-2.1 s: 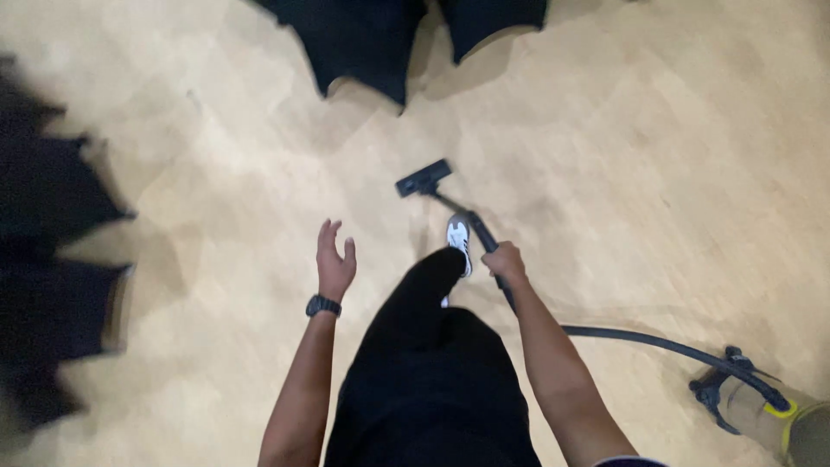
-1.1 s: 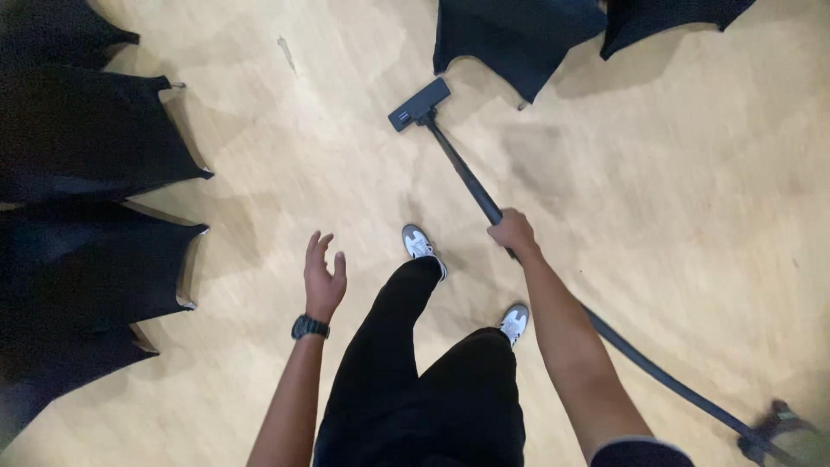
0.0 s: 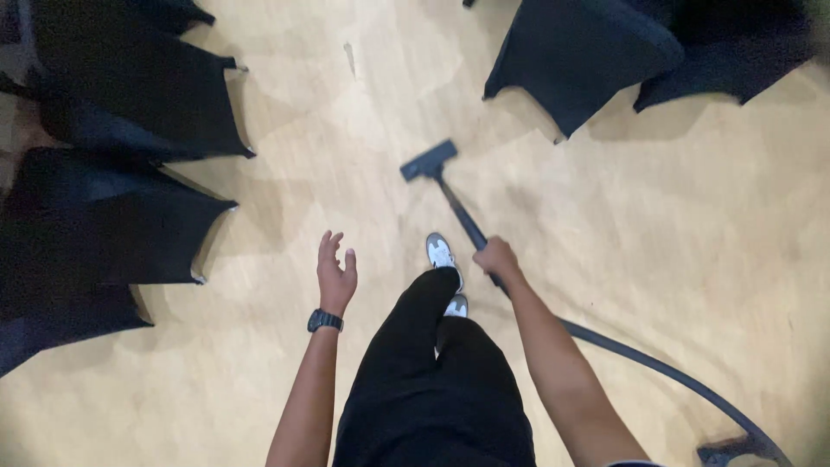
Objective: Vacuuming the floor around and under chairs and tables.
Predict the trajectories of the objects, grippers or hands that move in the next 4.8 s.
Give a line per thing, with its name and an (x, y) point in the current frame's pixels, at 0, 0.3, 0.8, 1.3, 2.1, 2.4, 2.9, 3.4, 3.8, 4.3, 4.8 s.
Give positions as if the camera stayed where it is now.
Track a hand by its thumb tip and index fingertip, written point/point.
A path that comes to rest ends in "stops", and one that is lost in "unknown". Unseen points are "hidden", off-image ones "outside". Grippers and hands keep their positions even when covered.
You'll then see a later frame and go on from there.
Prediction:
vacuum cleaner with black wand and hose: (467, 223) (464, 246) (407, 151) (340, 53) (407, 24) outside (415, 5) (312, 9) outside (319, 71) (337, 88)
left hand: (350, 251)/(341, 233) (327, 270)/(316, 253) (292, 201)/(282, 185) (218, 103)/(210, 90) outside outside outside outside outside outside outside
right hand: (480, 256)/(486, 258) (477, 277)/(479, 279) (419, 190)/(424, 190) (342, 85)/(348, 91) (381, 57)/(384, 66) (412, 15)/(412, 26) (388, 32)/(389, 44) (295, 46)/(309, 52) outside (288, 89)/(293, 102) (303, 96)/(303, 108)

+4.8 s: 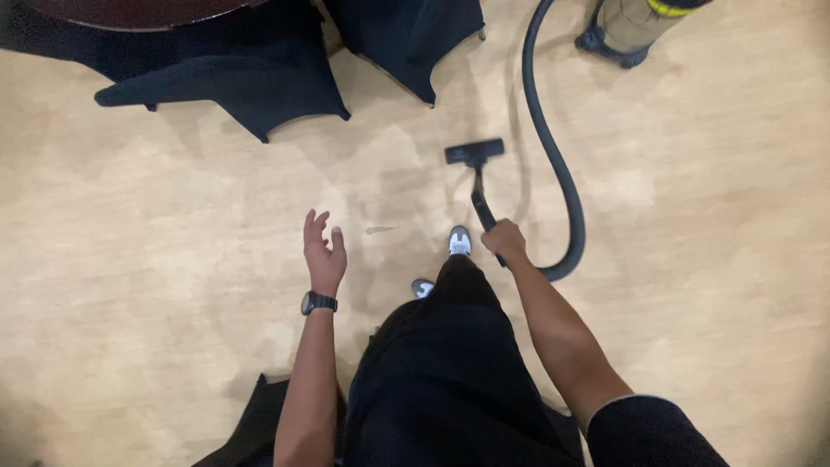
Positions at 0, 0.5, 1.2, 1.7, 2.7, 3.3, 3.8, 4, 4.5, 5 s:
vacuum cleaner with black wand and hose: (481, 205) (474, 156) (388, 176) (330, 164) (230, 216) (233, 227) (174, 253) (194, 228) (138, 274) (48, 241)
left hand: (337, 227)/(327, 212) (310, 163)/(305, 146) (197, 101)/(193, 71) (198, 113)/(197, 66) (119, 211)/(110, 177) (92, 196)/(90, 165) (86, 214)/(87, 183) (65, 217)/(63, 188) (8, 250)/(2, 224) outside
right hand: (488, 236)/(494, 240) (467, 187)/(473, 191) (373, 208)/(379, 214) (317, 194)/(321, 202) (212, 245)/(225, 249) (204, 256)/(203, 263) (145, 281)/(151, 288) (172, 256)/(176, 262) (124, 304)/(131, 310) (39, 272)/(60, 271)

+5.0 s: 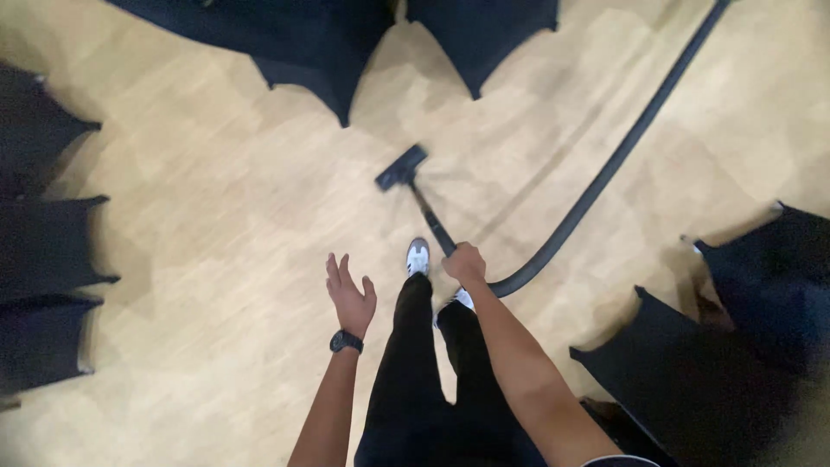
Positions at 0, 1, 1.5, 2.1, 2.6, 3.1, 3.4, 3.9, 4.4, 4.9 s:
vacuum cleaner with black wand and hose: (434, 224) (365, 147) (401, 183) (407, 97) (445, 225) (466, 247) (414, 298) (252, 332) (202, 329) (127, 308)
left hand: (366, 278)/(345, 255) (278, 234)/(260, 215) (293, 238)/(276, 218) (300, 226)/(287, 205) (344, 238)/(333, 214) (309, 335)/(287, 315) (278, 395)/(248, 384) (181, 457)/(147, 459) (94, 457)/(61, 455) (47, 414)/(15, 406)
right hand: (448, 259)/(456, 254) (376, 185)/(384, 187) (403, 232)/(413, 231) (406, 140)/(410, 144) (445, 275)/(453, 272) (472, 286)/(479, 284) (439, 328)/(443, 319) (312, 359)/(312, 341) (231, 369)/(245, 356) (152, 343)/(164, 340)

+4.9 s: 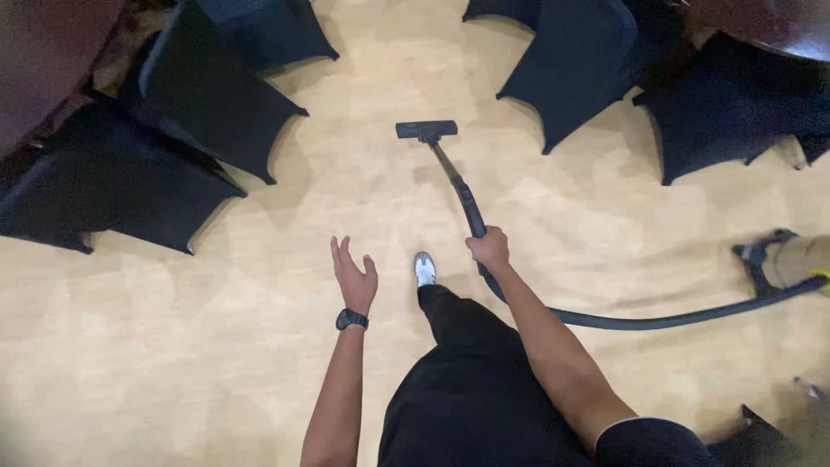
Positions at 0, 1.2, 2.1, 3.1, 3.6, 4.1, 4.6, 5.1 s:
vacuum cleaner with black wand and hose: (467, 201) (322, 24) outside outside outside outside outside outside
left hand: (366, 255)/(345, 236) (227, 54)/(214, 30) outside outside outside outside outside outside
right hand: (472, 240)/(475, 242) (312, 62)/(318, 69) outside outside outside outside outside outside

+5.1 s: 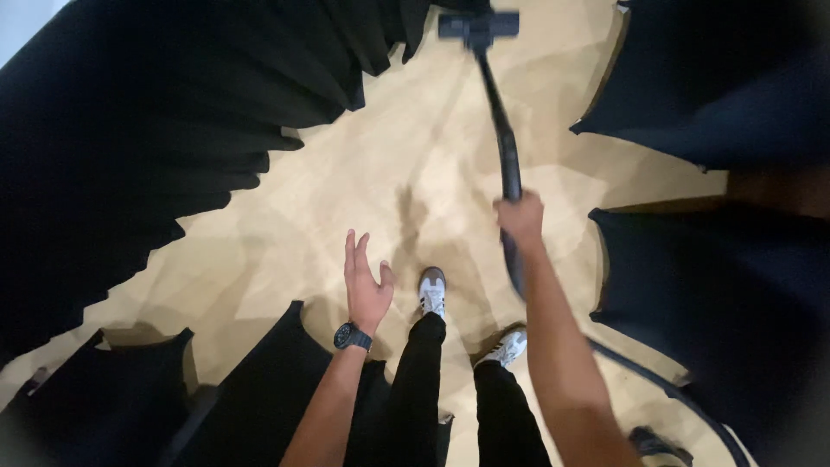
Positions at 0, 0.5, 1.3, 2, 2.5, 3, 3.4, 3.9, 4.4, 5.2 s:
vacuum cleaner with black wand and hose: (506, 143) (485, 220) (459, 239) (426, 285) (472, 383) (412, 342) (467, 401) (362, 377) (370, 385) (351, 347)
left hand: (383, 264)/(366, 234) (378, 281)/(359, 254) (406, 352)/(380, 336) outside/(372, 450) outside outside outside outside/(378, 452) (421, 462)/(378, 437) outside
right hand: (500, 203)/(505, 210) (496, 289)/(504, 292) (483, 294)/(492, 291) (455, 325)/(463, 324) (507, 440)/(514, 439) (442, 377)/(448, 379) (495, 450)/(504, 452) (423, 419)/(406, 391) (461, 452)/(463, 446) (393, 377)/(398, 367)

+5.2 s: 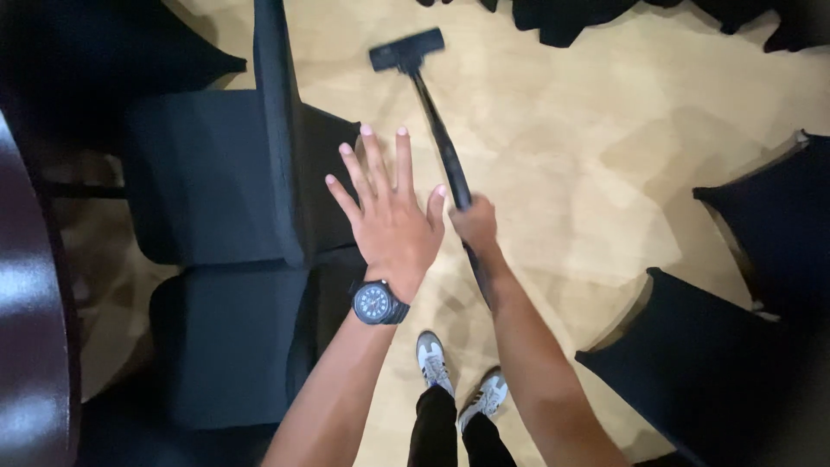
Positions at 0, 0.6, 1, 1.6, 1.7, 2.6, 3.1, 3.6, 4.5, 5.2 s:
vacuum cleaner with black wand and hose: (447, 153) (518, 231) (553, 195) (531, 268) (520, 241) (376, 140) (413, 136) (610, 183) (447, 310) (483, 352)
left hand: (444, 190)/(401, 130) (458, 198)/(422, 141) (469, 203)/(437, 145) (472, 216)/(445, 160) (471, 212)/(442, 157) (457, 183)/(403, 136) (486, 201)/(438, 152) (507, 239)/(476, 182) (450, 367)/(420, 320) (454, 354)/(421, 300)
right hand: (455, 213)/(463, 212) (501, 284)/(505, 291) (539, 251)/(540, 260) (514, 338)/(518, 342) (508, 302)/(513, 308) (435, 185)/(437, 203) (448, 188)/(449, 199) (573, 222)/(574, 226) (451, 371)/(460, 369) (480, 424)/(485, 432)

